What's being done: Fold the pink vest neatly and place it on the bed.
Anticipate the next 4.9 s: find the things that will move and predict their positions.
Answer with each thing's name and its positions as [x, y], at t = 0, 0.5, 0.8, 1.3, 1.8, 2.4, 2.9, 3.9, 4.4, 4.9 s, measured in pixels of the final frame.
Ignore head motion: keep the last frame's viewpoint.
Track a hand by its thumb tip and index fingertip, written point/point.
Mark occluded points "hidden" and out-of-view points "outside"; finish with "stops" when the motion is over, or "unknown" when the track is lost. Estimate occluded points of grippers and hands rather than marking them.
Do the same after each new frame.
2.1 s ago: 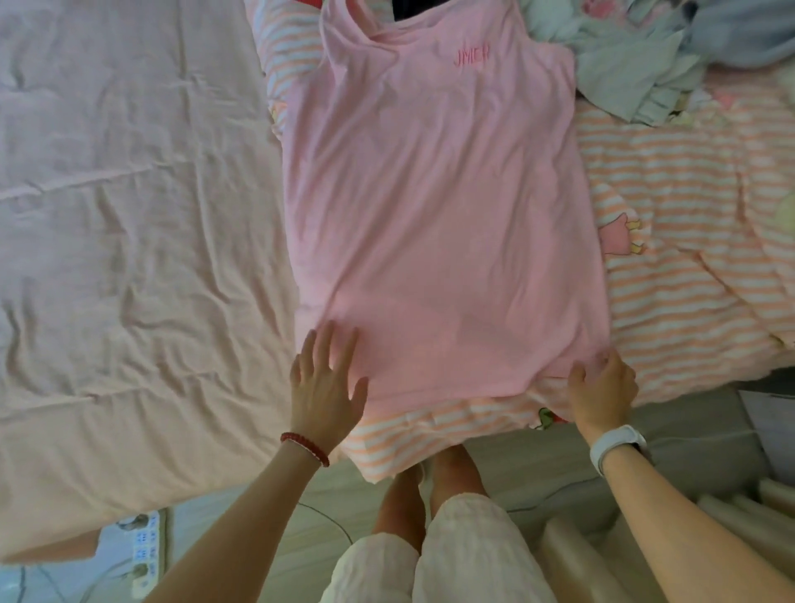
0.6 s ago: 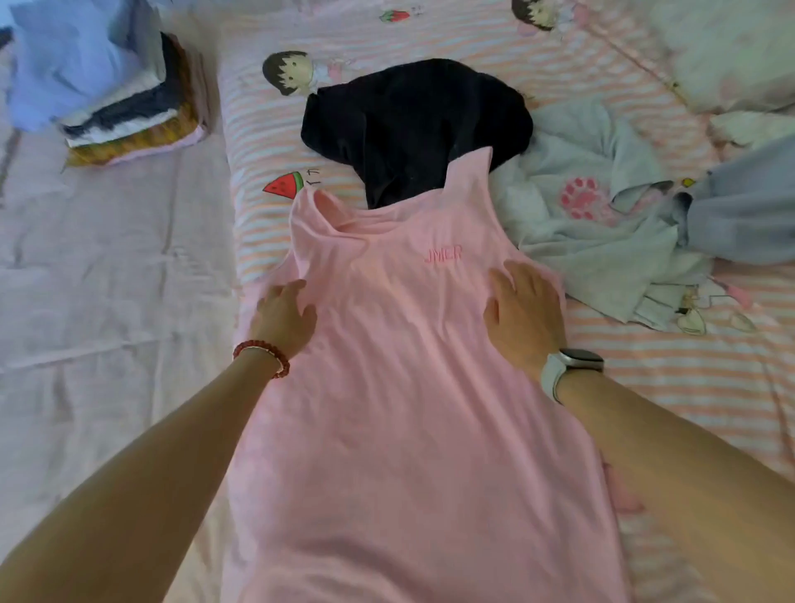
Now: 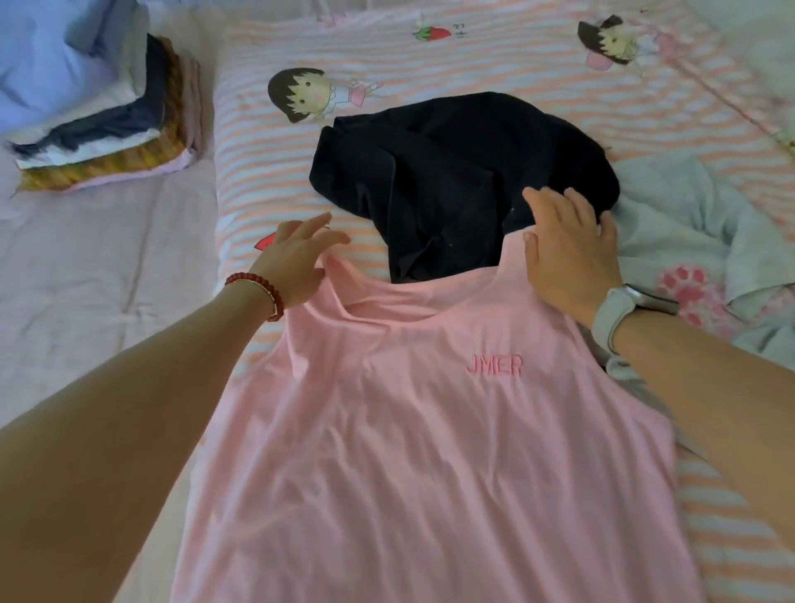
pink vest: [435, 485] [425, 470] outside outside outside outside outside outside outside outside
left hand: [316, 264]/[343, 235] [293, 209]/[298, 202] [263, 354]/[270, 345] outside outside outside outside outside [152, 595]/[155, 574] [145, 598]/outside
right hand: [535, 233]/[533, 185] [557, 201]/[566, 201] [590, 336]/[585, 317] outside outside outside [683, 595]/[677, 572] outside outside outside

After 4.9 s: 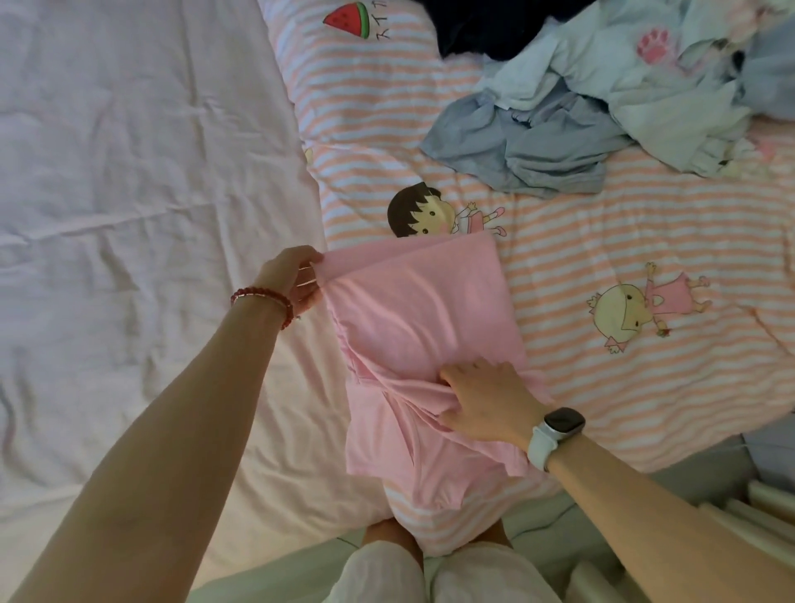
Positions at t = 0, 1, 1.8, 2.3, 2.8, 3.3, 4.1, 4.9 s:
pink vest: [422, 354] [432, 385] [426, 358] [429, 359] [520, 204] hidden hidden [516, 343]
left hand: [323, 261]/[321, 262] [336, 285]/[331, 290] [325, 236]/[345, 254] [335, 248]/[334, 265] [321, 32]/[323, 42] unknown
right hand: [440, 402]/[446, 382] [414, 258]/[404, 240] [478, 238]/[477, 227] [495, 235]/[498, 237] [765, 9]/[765, 2] unknown

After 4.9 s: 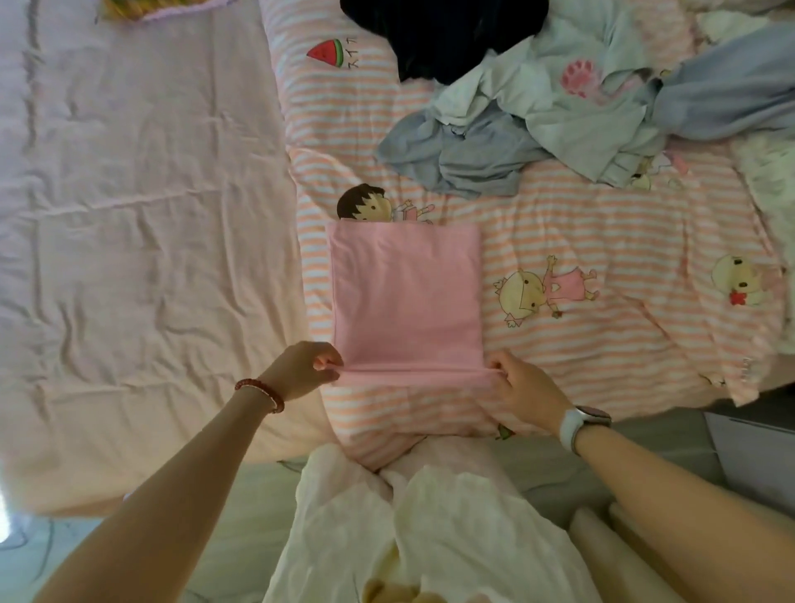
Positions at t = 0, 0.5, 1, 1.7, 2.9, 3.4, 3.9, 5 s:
pink vest: [407, 302] [410, 259] [413, 258] [415, 262] outside outside outside outside
left hand: [333, 370]/[340, 366] [336, 217]/[328, 206] [343, 231]/[322, 223] [349, 251]/[341, 266] outside outside outside outside
right hand: [487, 371]/[487, 372] [486, 213]/[487, 202] [485, 219]/[495, 205] [471, 258]/[475, 267] outside/[8, 521] outside outside outside

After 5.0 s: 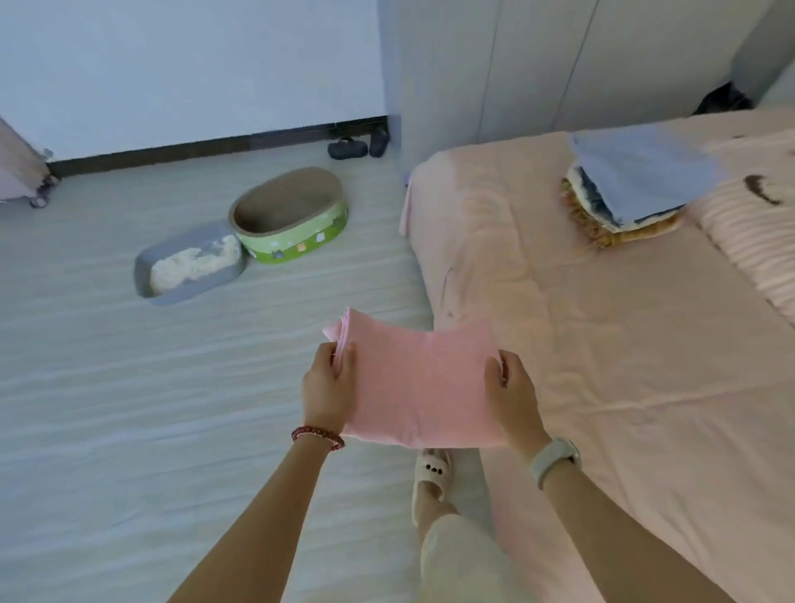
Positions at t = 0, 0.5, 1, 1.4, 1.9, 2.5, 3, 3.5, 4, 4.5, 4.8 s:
pink vest: [420, 383] [548, 235] [640, 147] [637, 179] [639, 172] [639, 156] stops
left hand: [348, 345]/[347, 363] [521, 167]/[518, 175] [628, 87]/[625, 96] [624, 129]/[617, 135] [640, 153]/[655, 140] [785, 240]/outside outside unknown
right hand: [492, 358]/[485, 354] [618, 233]/[615, 231] [695, 153]/[697, 153] [675, 188]/[686, 195] [654, 171]/[675, 163] outside outside unknown

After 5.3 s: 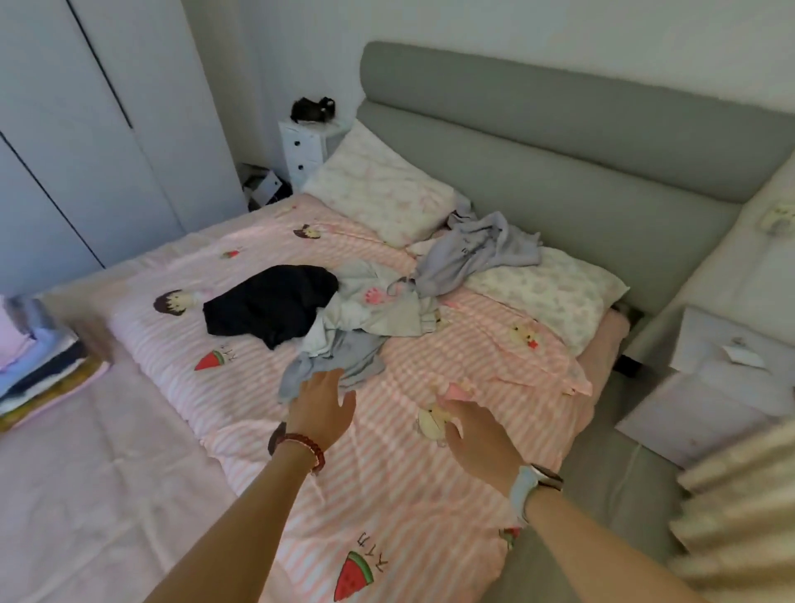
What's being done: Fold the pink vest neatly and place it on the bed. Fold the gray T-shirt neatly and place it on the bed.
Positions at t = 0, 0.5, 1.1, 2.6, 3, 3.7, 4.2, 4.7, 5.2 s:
light gray T-shirt with pink paw print: [370, 305] [370, 305] [374, 296] [393, 368] [397, 370] [428, 377] [546, 426] [421, 366] [395, 415]
left hand: [352, 388]/[340, 366] [375, 329]/[360, 312] [391, 337]/[394, 333] [349, 335]/[340, 353] [359, 331]/[355, 339] [355, 379]/[353, 363] [454, 325]/[477, 332] [324, 278]/[280, 243] [368, 477]/[335, 483]
right hand: [447, 417]/[440, 402] [431, 327]/[422, 317] [407, 332]/[397, 328] [384, 302]/[389, 287] [410, 324]/[407, 322] [470, 318]/[465, 314] [615, 250]/[595, 240] [446, 219]/[438, 202] [443, 407]/[435, 396]

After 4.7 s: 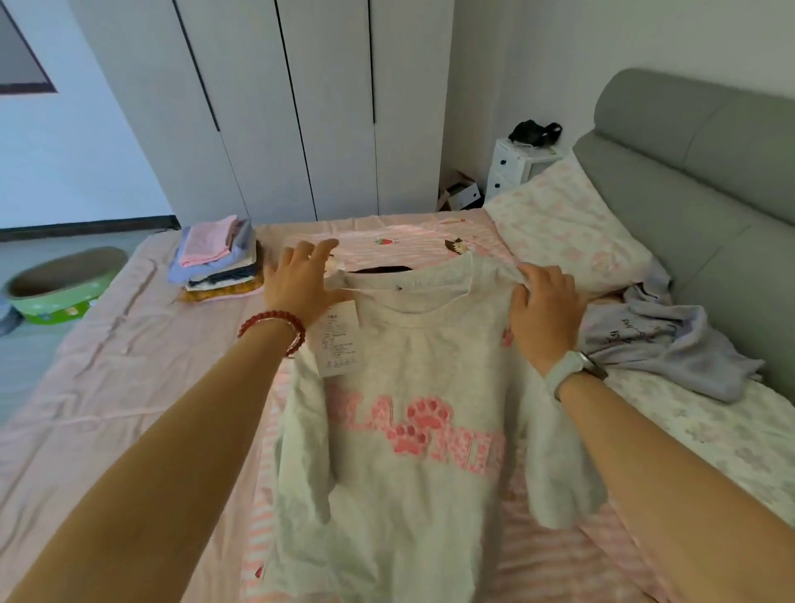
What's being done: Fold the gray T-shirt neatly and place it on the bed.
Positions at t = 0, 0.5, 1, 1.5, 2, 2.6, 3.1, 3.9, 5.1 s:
light gray T-shirt with pink paw print: [416, 429] [408, 463] [399, 467] [403, 498] [408, 498] [405, 495] [405, 464] [373, 431] [367, 439]
left hand: [356, 290]/[336, 242] [342, 500]/[316, 483] [311, 544]/[302, 563] [316, 592]/[289, 576] outside [299, 555]/[283, 543] [261, 453]/[264, 456] [233, 437]/[234, 432] [217, 466]/[214, 465]
right hand: [524, 283]/[527, 259] [458, 492]/[461, 474] [470, 584]/[467, 596] [540, 548]/[543, 533] outside/[441, 595] [385, 552]/[382, 533] [364, 449]/[355, 438] [287, 390]/[283, 390] [280, 427]/[276, 414]

